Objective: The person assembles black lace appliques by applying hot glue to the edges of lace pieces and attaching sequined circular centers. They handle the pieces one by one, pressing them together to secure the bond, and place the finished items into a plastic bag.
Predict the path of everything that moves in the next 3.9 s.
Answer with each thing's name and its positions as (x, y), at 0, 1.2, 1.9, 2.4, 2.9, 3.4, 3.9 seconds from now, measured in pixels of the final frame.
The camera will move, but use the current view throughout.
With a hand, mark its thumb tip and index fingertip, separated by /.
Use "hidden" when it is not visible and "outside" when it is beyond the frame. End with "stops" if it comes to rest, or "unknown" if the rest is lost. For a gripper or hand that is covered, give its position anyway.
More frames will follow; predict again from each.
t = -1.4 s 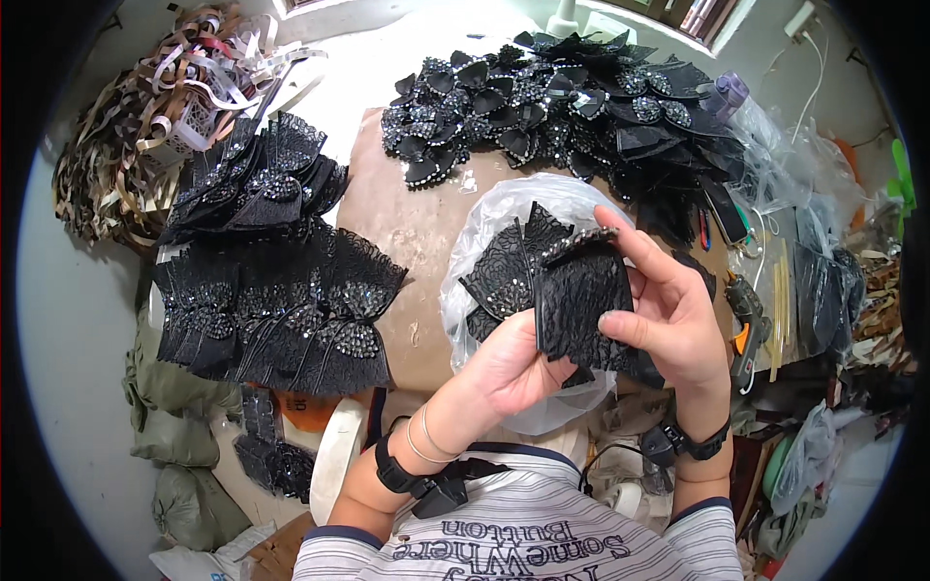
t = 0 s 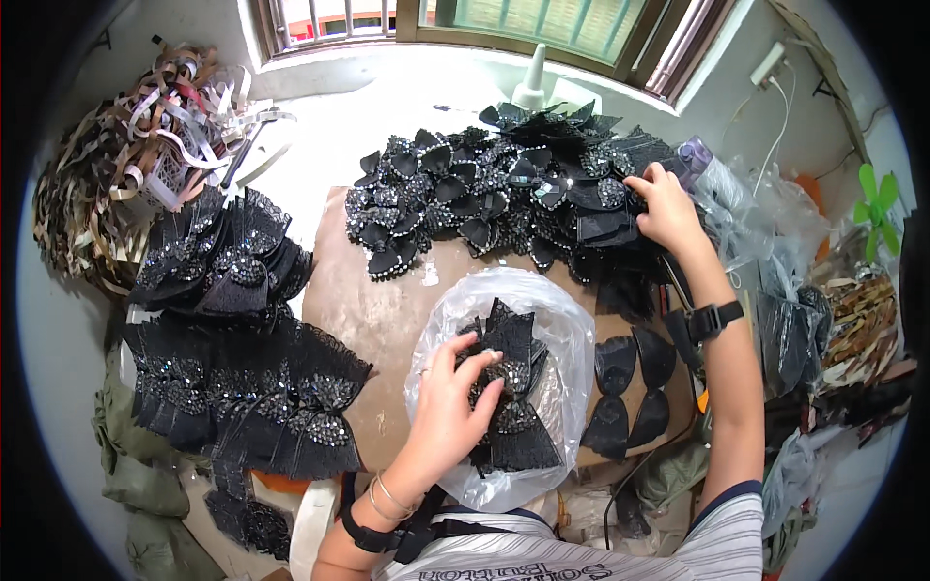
black lace sequined bow: (511, 386) (500, 347) hidden hidden hidden hidden hidden
black lace sequined bow: (620, 193) (526, 416) (521, 379) (531, 383) (522, 386) stops
black lace sequined bow: hidden hidden (643, 172) (635, 165) (636, 238) (608, 457) (557, 446)
left hand: (497, 386)/(496, 357) (512, 406)/(532, 395) (424, 324)/(458, 309) (503, 411)/(524, 395) (536, 358)/(516, 304) (591, 439)/(593, 443) (545, 400)/(575, 401)
right hand: (648, 217)/(629, 179) (568, 443)/(545, 377) (552, 407)/(548, 380) (636, 185)/(626, 147) (662, 280)/(657, 244) (593, 421)/(597, 398) (572, 437)/(557, 411)

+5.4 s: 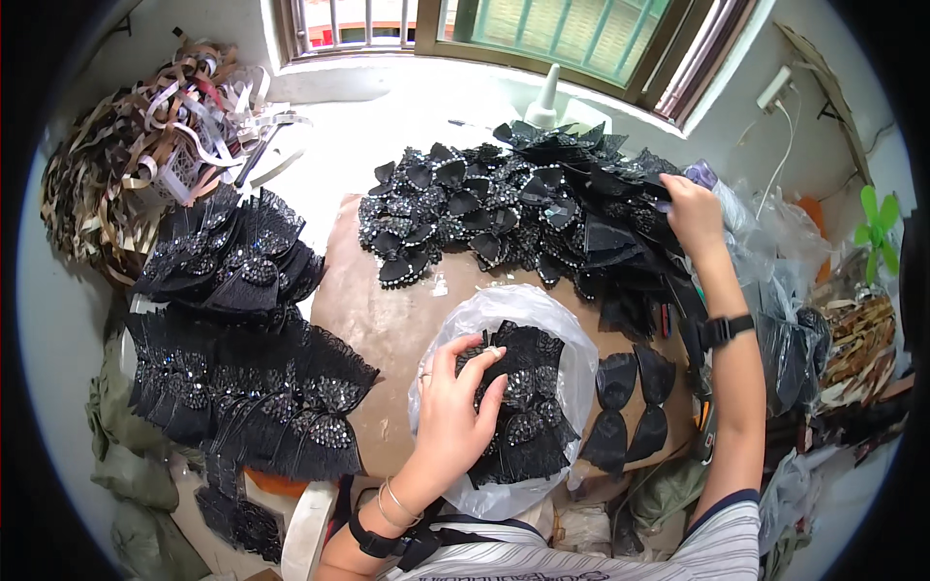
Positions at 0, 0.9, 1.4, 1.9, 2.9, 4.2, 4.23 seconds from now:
black lace sequined bow: (654, 189) (527, 427) (555, 480) (534, 478) (484, 483) (528, 490) (524, 490)
left hand: (503, 381)/(503, 349) (504, 404)/(527, 376) (558, 429)/(579, 426) (531, 409)/(558, 413) (484, 407)/(531, 407) (502, 435)/(543, 440) (499, 434)/(543, 441)
right hand: (676, 200)/(661, 179) (557, 449)/(562, 403) (591, 458)/(591, 442) (586, 429)/(574, 395) (537, 485)/(523, 461) (540, 501)/(533, 478) (538, 503)/(532, 480)

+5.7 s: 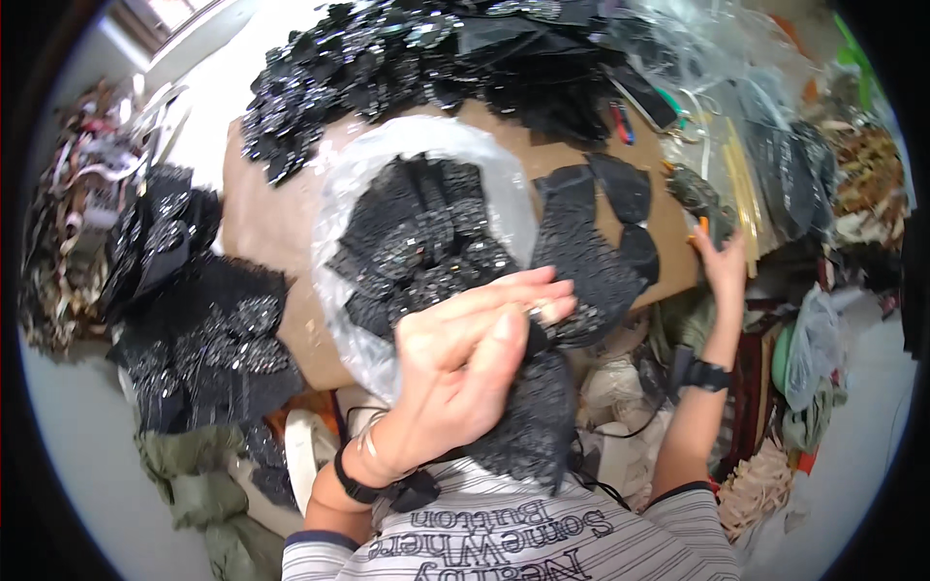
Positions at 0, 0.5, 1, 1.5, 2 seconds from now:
black lace sequined bow: (555, 331) (521, 293) (533, 278) (510, 267) (494, 272)
gray and orange hot glue gun: (703, 208) (703, 208) (774, 300) (691, 326) (673, 311)
left hand: (517, 308)/(562, 300) (472, 282)/(526, 247) (509, 270)/(532, 233) (488, 265)/(509, 217) (478, 270)/(501, 224)
right hand: (702, 231)/(731, 228) (734, 259)/(729, 253) (766, 330)/(760, 264) (672, 411)/(680, 337) (687, 401)/(694, 323)

